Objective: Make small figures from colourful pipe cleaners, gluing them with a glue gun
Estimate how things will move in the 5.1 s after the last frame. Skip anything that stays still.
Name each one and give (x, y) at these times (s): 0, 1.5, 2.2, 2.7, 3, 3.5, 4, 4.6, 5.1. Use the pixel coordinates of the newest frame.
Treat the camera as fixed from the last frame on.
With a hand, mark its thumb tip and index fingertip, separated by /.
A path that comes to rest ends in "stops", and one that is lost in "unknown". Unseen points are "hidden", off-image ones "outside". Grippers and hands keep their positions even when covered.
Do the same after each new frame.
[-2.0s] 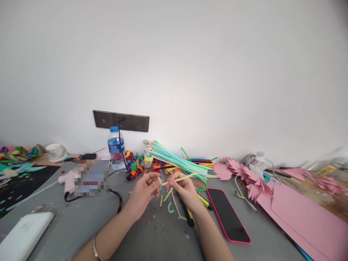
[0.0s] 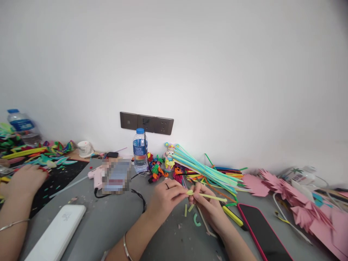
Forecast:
pale yellow pipe cleaner: (206, 195) (202, 205) (188, 194) (196, 204) (201, 191) (195, 191) (197, 187) (197, 188) (196, 185)
left hand: (187, 194)/(190, 194) (188, 187)/(184, 188) (177, 176)/(174, 176) (183, 181)/(180, 182) (188, 186)/(183, 189) (197, 203)/(182, 196) (193, 196)/(188, 202) (195, 199)/(186, 203) (188, 194)/(185, 196)
right hand: (194, 193)/(196, 199) (187, 195)/(189, 199) (198, 187)/(193, 183) (187, 201)/(185, 192) (192, 191)/(190, 193) (192, 199)/(187, 196) (191, 192)/(189, 192) (191, 194)/(188, 195) (191, 190)/(188, 191)

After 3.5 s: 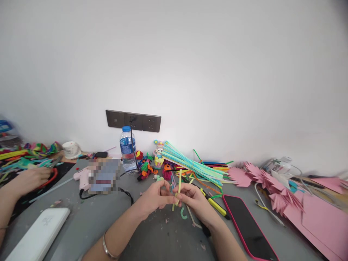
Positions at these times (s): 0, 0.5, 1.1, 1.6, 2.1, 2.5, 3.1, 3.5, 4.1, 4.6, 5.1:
pale yellow pipe cleaner: (179, 186) (183, 182) (181, 183) (182, 180) (183, 181) (183, 183) (185, 190) (183, 194) (177, 195) (183, 187) (178, 193)
left hand: (180, 197)/(168, 192) (178, 191)/(174, 197) (179, 194)/(172, 199) (174, 189)/(171, 192) (170, 186)/(170, 193) (170, 187)/(170, 193) (175, 183)/(174, 190) (174, 183)/(170, 190) (172, 181)/(171, 184) (172, 184)/(174, 186) (178, 204)/(178, 208)
right hand: (177, 194)/(173, 192) (176, 187)/(175, 188) (176, 190)/(174, 190) (177, 186)/(174, 187) (177, 185)/(174, 186) (178, 185)/(176, 188) (180, 187)/(179, 189) (177, 191)/(176, 193) (174, 191)/(171, 192) (179, 187)/(178, 189) (177, 196)/(176, 198)

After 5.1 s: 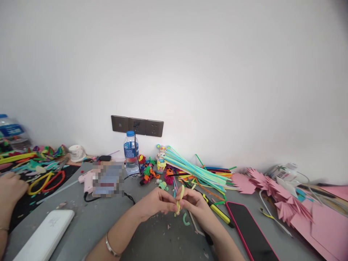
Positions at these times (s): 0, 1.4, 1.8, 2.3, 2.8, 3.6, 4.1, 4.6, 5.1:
pale yellow pipe cleaner: (180, 198) (183, 192) (182, 196) (176, 191) stops
left hand: (180, 209)/(180, 213) (176, 194)/(173, 200) (178, 190)/(177, 196) (177, 189)/(175, 190) (173, 184)/(171, 187) (176, 188)/(172, 181) (175, 187)/(172, 183) (175, 188)/(174, 187) (174, 186)/(175, 188)
right hand: (179, 200)/(178, 203) (181, 192)/(181, 195) (182, 195)/(180, 200) (178, 195)/(177, 201) (181, 194)/(179, 196) (186, 191)/(184, 186) (183, 191)/(179, 187) (181, 190)/(179, 194) (182, 189)/(180, 192)

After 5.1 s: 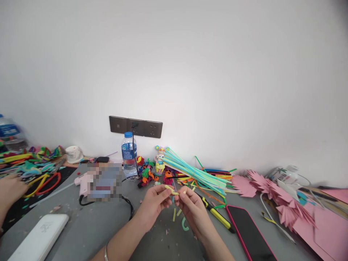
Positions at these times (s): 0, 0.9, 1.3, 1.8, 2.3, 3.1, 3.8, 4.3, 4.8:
pale yellow pipe cleaner: (173, 192) (174, 195) (181, 204) (181, 212) (178, 205) (172, 194) (173, 195) stops
left hand: (172, 189)/(173, 191) (177, 192)/(174, 203) (183, 206)/(180, 217) (185, 215)/(184, 224) (182, 203)/(182, 213) (173, 196)/(171, 202) (170, 196)/(172, 202) (172, 196)/(174, 200) (172, 196)/(174, 199)
right hand: (181, 193)/(179, 196) (181, 193)/(179, 192) (180, 199)/(179, 199) (180, 205)/(180, 205) (179, 195)/(179, 198) (177, 196)/(173, 191) (173, 196)/(171, 193) stops

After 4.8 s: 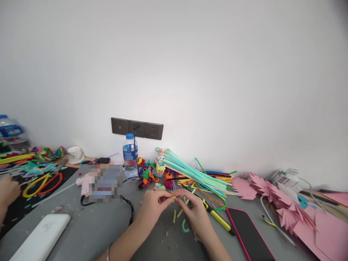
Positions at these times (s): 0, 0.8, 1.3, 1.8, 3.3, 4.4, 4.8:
pale yellow pipe cleaner: (173, 198) (174, 197) (174, 196) (174, 197) (165, 187) stops
left hand: (172, 198)/(174, 200) (173, 199)/(174, 200) (172, 196)/(173, 197) (172, 197)/(173, 199) (169, 186)/(167, 188) (166, 183)/(164, 185) (167, 184)/(163, 173)
right hand: (176, 197)/(172, 197) (177, 197)/(174, 199) (176, 196)/(174, 198) (177, 196)/(174, 198) (188, 186)/(177, 201) (194, 182)/(177, 182) (185, 187)/(189, 203)

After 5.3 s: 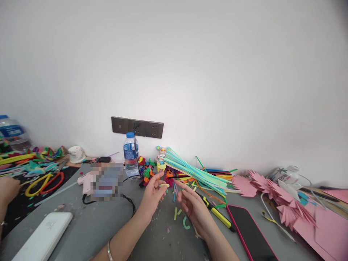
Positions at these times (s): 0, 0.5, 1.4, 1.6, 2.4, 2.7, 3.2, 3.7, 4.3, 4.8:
pale yellow pipe cleaner: (164, 186) (172, 193) (172, 191) (175, 194) (174, 193) (175, 192) (175, 194) (171, 187) (156, 174) (160, 177)
left hand: (168, 183)/(164, 173) (175, 193)/(172, 194) (175, 190)/(171, 192) (176, 194)/(169, 192) (176, 193)/(174, 193) (176, 192)/(175, 194) (176, 192)/(173, 194) (172, 187)/(168, 190) (155, 174)/(153, 176) (159, 177)/(158, 180)
right hand: (182, 189)/(175, 182) (177, 193)/(174, 194) (177, 193)/(178, 197) (180, 191)/(175, 192) (177, 194)/(178, 196) (178, 194)/(177, 196) (178, 192)/(178, 194) (184, 187)/(182, 191) (190, 185)/(186, 187) (188, 185)/(185, 188)

